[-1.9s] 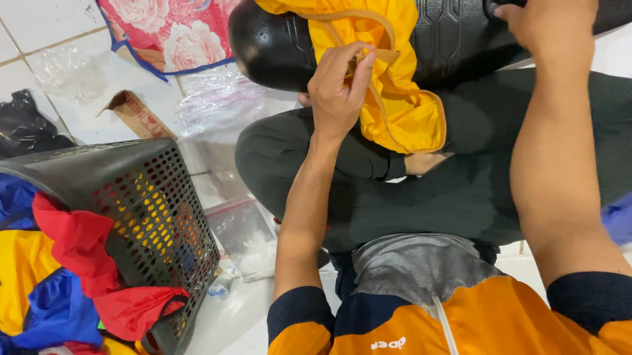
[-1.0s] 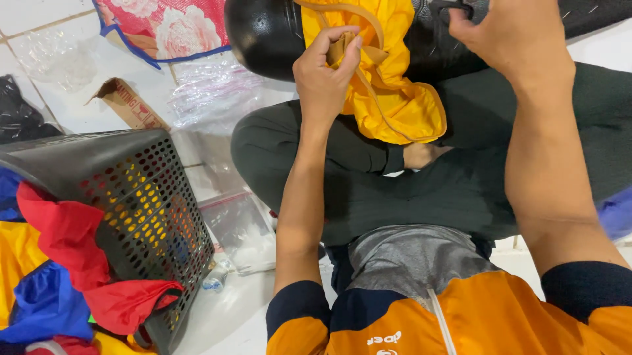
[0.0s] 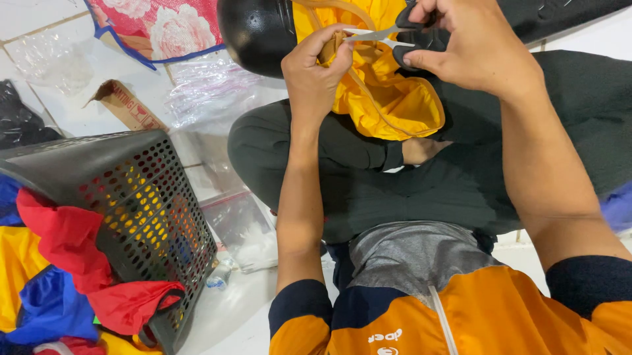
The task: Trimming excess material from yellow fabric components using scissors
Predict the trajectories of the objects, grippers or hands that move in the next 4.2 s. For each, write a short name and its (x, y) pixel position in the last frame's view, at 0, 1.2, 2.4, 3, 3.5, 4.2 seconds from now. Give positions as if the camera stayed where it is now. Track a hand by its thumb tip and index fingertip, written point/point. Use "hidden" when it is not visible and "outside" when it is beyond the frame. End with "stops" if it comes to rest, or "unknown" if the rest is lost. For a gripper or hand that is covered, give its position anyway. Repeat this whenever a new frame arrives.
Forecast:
black-handled scissors: (383, 37) (388, 42) (387, 50) stops
left hand: (347, 45)/(343, 27) (350, 54)/(355, 27) (356, 60)/(361, 33) (355, 63)/(362, 39) stops
right hand: (411, 60)/(419, 23) (415, 61)/(419, 27) (416, 67)/(418, 40) (414, 78)/(416, 44) (416, 76)/(418, 50) (415, 73)/(420, 44)

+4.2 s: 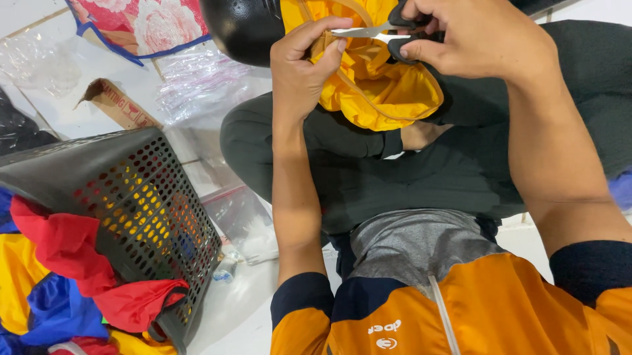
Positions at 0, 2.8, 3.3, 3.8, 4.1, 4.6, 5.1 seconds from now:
yellow fabric cover with tan trim: (365, 63) (367, 55) (370, 50) (363, 51) (365, 44) (367, 49) (365, 61)
left hand: (345, 44)/(348, 22) (343, 32)/outside (340, 32)/outside (343, 24)/outside (353, 38)/(334, 3) (337, 37)/(325, 11) (357, 46)/(351, 19)

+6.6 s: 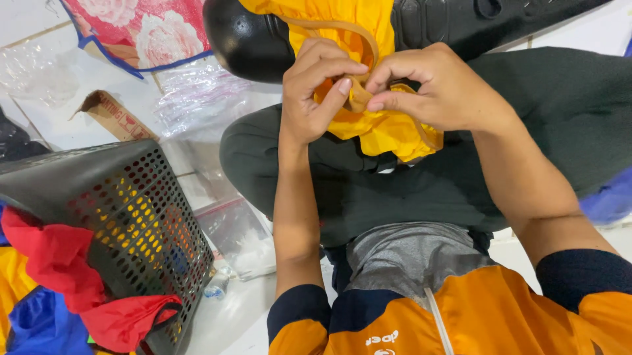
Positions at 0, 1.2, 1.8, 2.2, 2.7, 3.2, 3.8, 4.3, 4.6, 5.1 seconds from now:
yellow fabric cover with tan trim: (357, 75) (358, 71) (351, 75) (351, 74) (350, 71) (346, 67) (326, 60) stops
black-handled scissors: (487, 6) (487, 6) (481, 3) (481, 0) (463, 6) (410, 28) (356, 58) (349, 62) (350, 63) (355, 63)
left hand: (351, 84)/(362, 71) (353, 83)/(354, 69) (332, 67)/(341, 56) (336, 69)/(340, 43) (334, 62)/(335, 41) (332, 60)/(329, 41) (312, 50)/(301, 31) stops
right hand: (374, 106)/(375, 96) (391, 89)/(381, 66) outside (490, 1)/outside (474, 13)/outside (436, 63)/(445, 21) (384, 83)/(391, 50) (373, 87)/(381, 62) (374, 87)/(382, 65) (379, 88)/(389, 60)

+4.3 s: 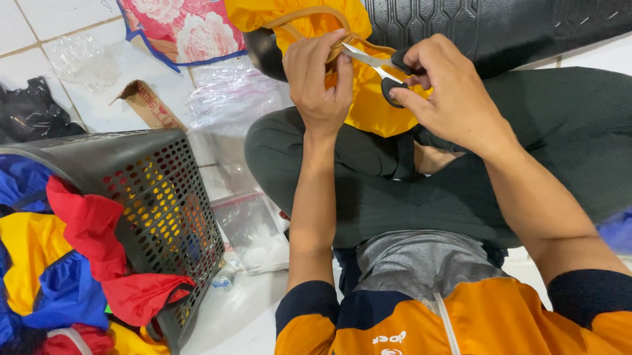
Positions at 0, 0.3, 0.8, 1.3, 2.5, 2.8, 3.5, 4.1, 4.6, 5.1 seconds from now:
yellow fabric cover with tan trim: (355, 63) (357, 63) (356, 63) (362, 45) (355, 34) (349, 41) (350, 56) (357, 59) (349, 57) (356, 77)
black-handled scissors: (378, 64) (379, 65) (383, 66) (389, 61) (388, 56) (384, 60) (382, 61) (422, 35) (438, 13) outside
left hand: (345, 54)/(340, 35) (343, 52)/(339, 35) (343, 51)/(338, 36) (346, 53)/(344, 33) (344, 49)/(345, 29) (342, 49)/(343, 32) (343, 50)/(342, 35) (340, 51)/(338, 36) (326, 50)/(331, 29) (364, 61)/(367, 39)
right hand: (399, 92)/(408, 68) (400, 92)/(409, 71) (404, 94)/(416, 67) (405, 91)/(417, 62) (406, 80)/(414, 55) (401, 80)/(409, 59) (401, 77)/(409, 56) (437, 58)/(453, 37) (446, 40)/(469, 22) (484, 2)/outside

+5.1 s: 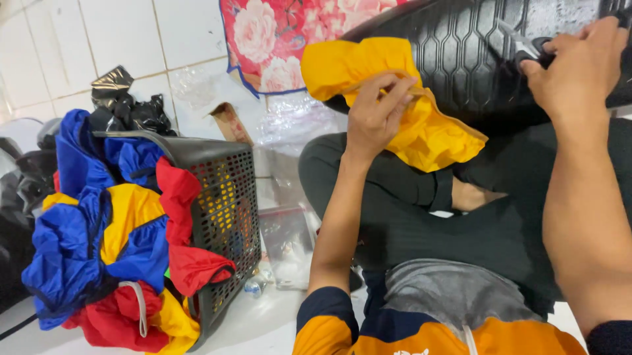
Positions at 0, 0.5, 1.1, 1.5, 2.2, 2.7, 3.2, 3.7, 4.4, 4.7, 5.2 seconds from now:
yellow fabric cover with tan trim: (400, 106) (385, 112) (328, 68) (440, 170) (444, 167) (449, 175) (442, 150) (445, 162) outside outside outside
black-handled scissors: (523, 46) (564, 7) (582, 24) (582, 24) (582, 24) (582, 24) (582, 24) (582, 24) hidden hidden hidden
left hand: (408, 96)/(412, 78) (362, 89)/(350, 70) (397, 95)/(400, 82) (386, 123)/(382, 109) (425, 154)/(396, 126) (456, 172)/(448, 156) (450, 157)/(451, 144) (447, 157)/(445, 145) outside outside outside
right hand: (533, 61)/(554, 48) (569, 32)/(585, 24) (426, 118)/(432, 61) (431, 127)/(434, 135) (453, 158)/(454, 149) (466, 148)/(463, 139) (477, 132)/(495, 116) (463, 155)/(467, 143) outside outside outside

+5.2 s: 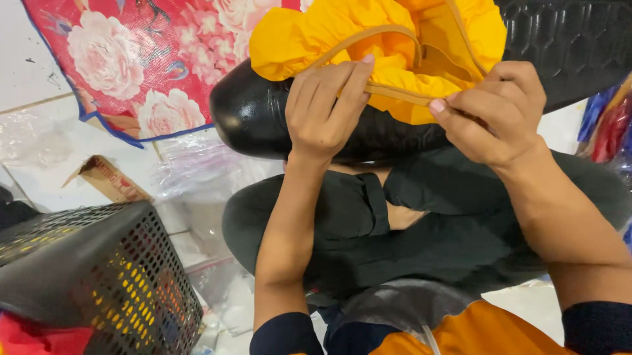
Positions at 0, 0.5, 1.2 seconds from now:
yellow fabric cover with tan trim: (390, 51) (377, 52) (378, 63)
left hand: (363, 74)/(368, 60) (353, 79)/(356, 67) (372, 94)/(369, 87)
right hand: (435, 88)/(442, 103) (435, 103)/(440, 95) (468, 66)/(454, 56)

